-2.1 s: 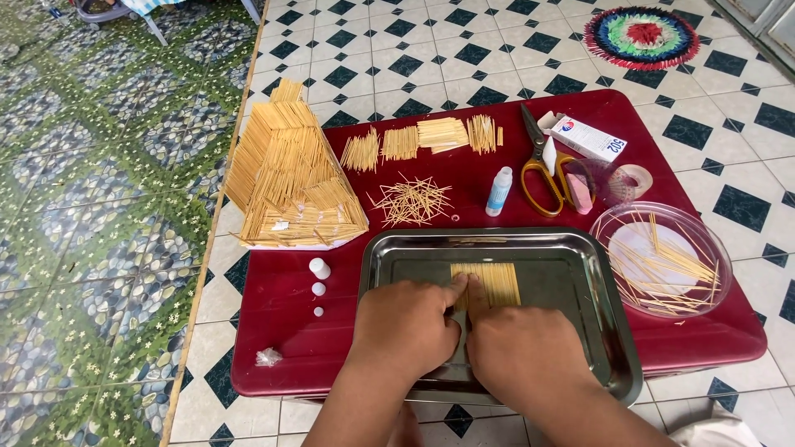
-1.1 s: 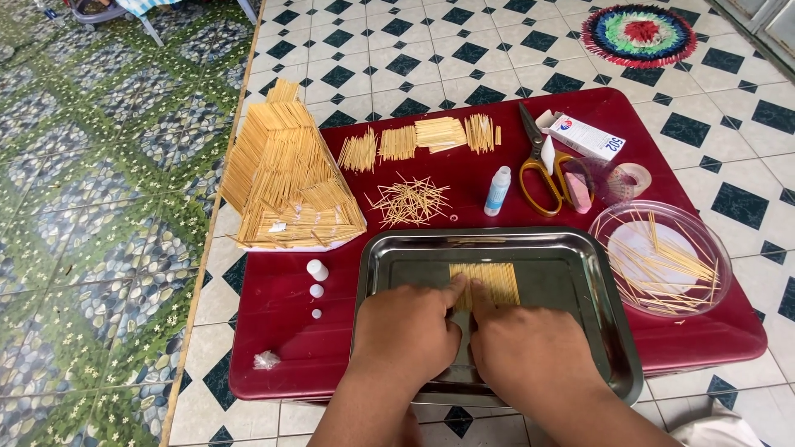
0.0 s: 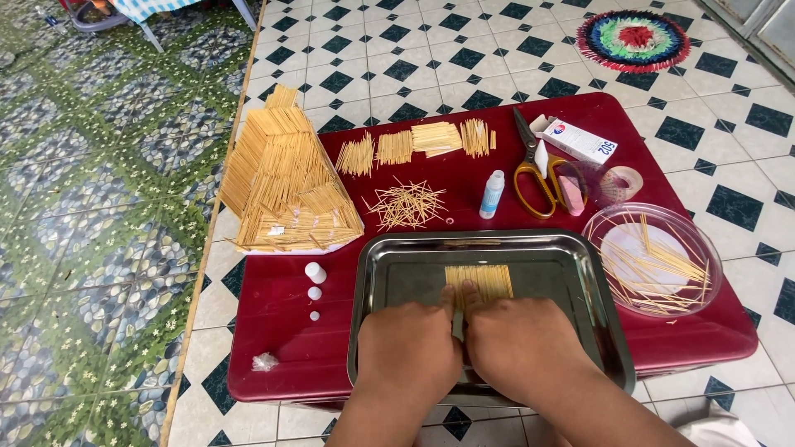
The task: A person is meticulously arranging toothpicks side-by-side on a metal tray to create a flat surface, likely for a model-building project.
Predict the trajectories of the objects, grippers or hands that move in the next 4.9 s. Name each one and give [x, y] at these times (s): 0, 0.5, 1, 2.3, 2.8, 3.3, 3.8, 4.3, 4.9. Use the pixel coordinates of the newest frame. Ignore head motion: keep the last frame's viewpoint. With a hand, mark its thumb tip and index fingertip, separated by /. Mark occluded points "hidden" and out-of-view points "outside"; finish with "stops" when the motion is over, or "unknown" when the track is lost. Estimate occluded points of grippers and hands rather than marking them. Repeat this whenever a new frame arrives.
left hand: [439, 334]/[442, 295] [448, 327]/[446, 294] [450, 329]/[446, 311] [479, 317]/[473, 298] [479, 325]/[469, 291] [446, 334]/[452, 290] [431, 323]/[449, 297] [445, 322]/[447, 288] [461, 323]/[461, 308]
right hand: [480, 342]/[496, 353] [483, 343]/[494, 341] [480, 333]/[488, 326] [508, 330]/[506, 297] [503, 322]/[510, 312] [505, 323]/[502, 292] [526, 306]/[509, 294] [522, 314]/[513, 293] [505, 312]/[512, 321]

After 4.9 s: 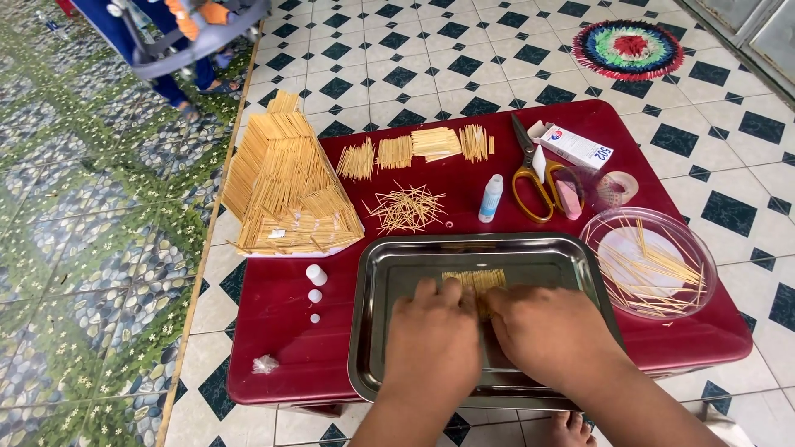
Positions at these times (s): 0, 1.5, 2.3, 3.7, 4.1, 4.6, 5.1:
left hand: [458, 325]/[458, 311] [458, 327]/[456, 306] [449, 305]/[435, 268] [472, 285]/[468, 296] [472, 290]/[469, 298] [468, 286]/[463, 297] [462, 287]/[461, 293]
right hand: [501, 315]/[508, 323] [496, 319]/[496, 322] [505, 296]/[507, 272] [491, 291]/[481, 289] [493, 297]/[483, 294] [499, 290]/[491, 290] [505, 288]/[497, 287]

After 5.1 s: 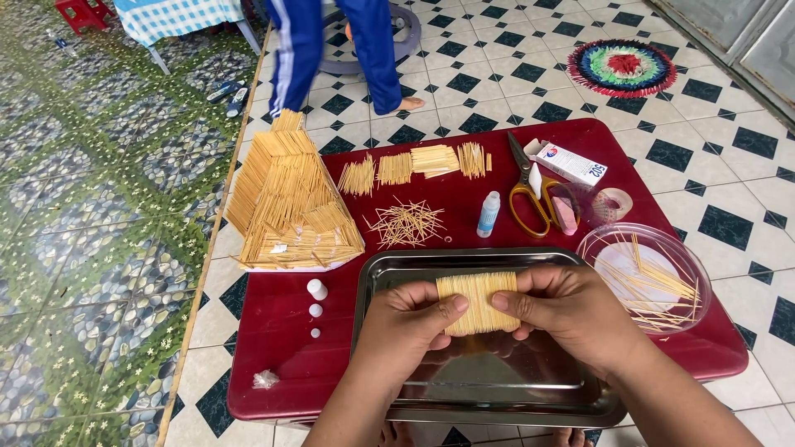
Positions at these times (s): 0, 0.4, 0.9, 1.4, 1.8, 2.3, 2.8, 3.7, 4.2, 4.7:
flat panel of taped toothpicks: [478, 303] [481, 306] [481, 305] [475, 295] [454, 295] [470, 298] [466, 292] [466, 294] [470, 297] [477, 318]
left hand: [462, 303]/[461, 308] [477, 312]/[472, 305] [474, 307]/[473, 309] [468, 302]/[467, 295] [467, 302]/[466, 293] [464, 301]/[471, 294] [458, 291]/[464, 290] [470, 303]/[467, 301] [466, 303]/[465, 309] [446, 324]/[429, 294]
right hand: [504, 303]/[496, 302] [495, 312]/[488, 313] [496, 310]/[486, 309] [495, 305]/[488, 307] [615, 236]/[596, 226] [613, 222]/[606, 215] [498, 301]/[493, 308] [497, 299]/[493, 301] [497, 299]/[498, 312] [499, 325]/[513, 294]

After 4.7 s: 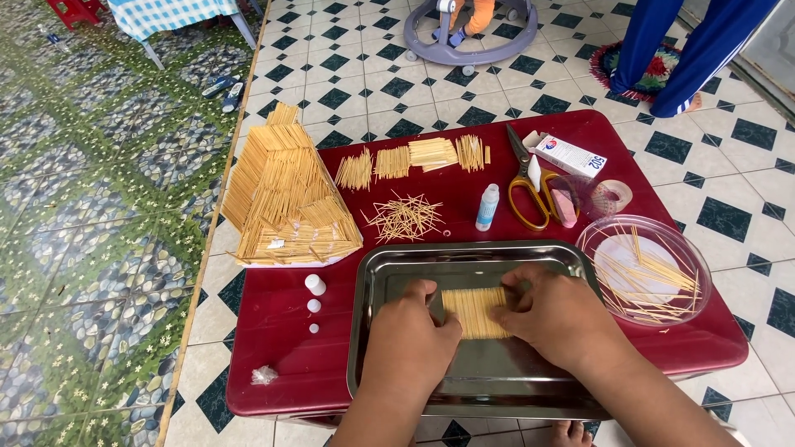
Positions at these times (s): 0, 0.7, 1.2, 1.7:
left hand: [444, 320]/[428, 289] [472, 334]/[448, 288] [478, 361]/[426, 284] [482, 333]/[440, 283]
right hand: [498, 320]/[512, 288] [501, 319]/[504, 302] [512, 296]/[512, 286] [521, 287]/[518, 276]

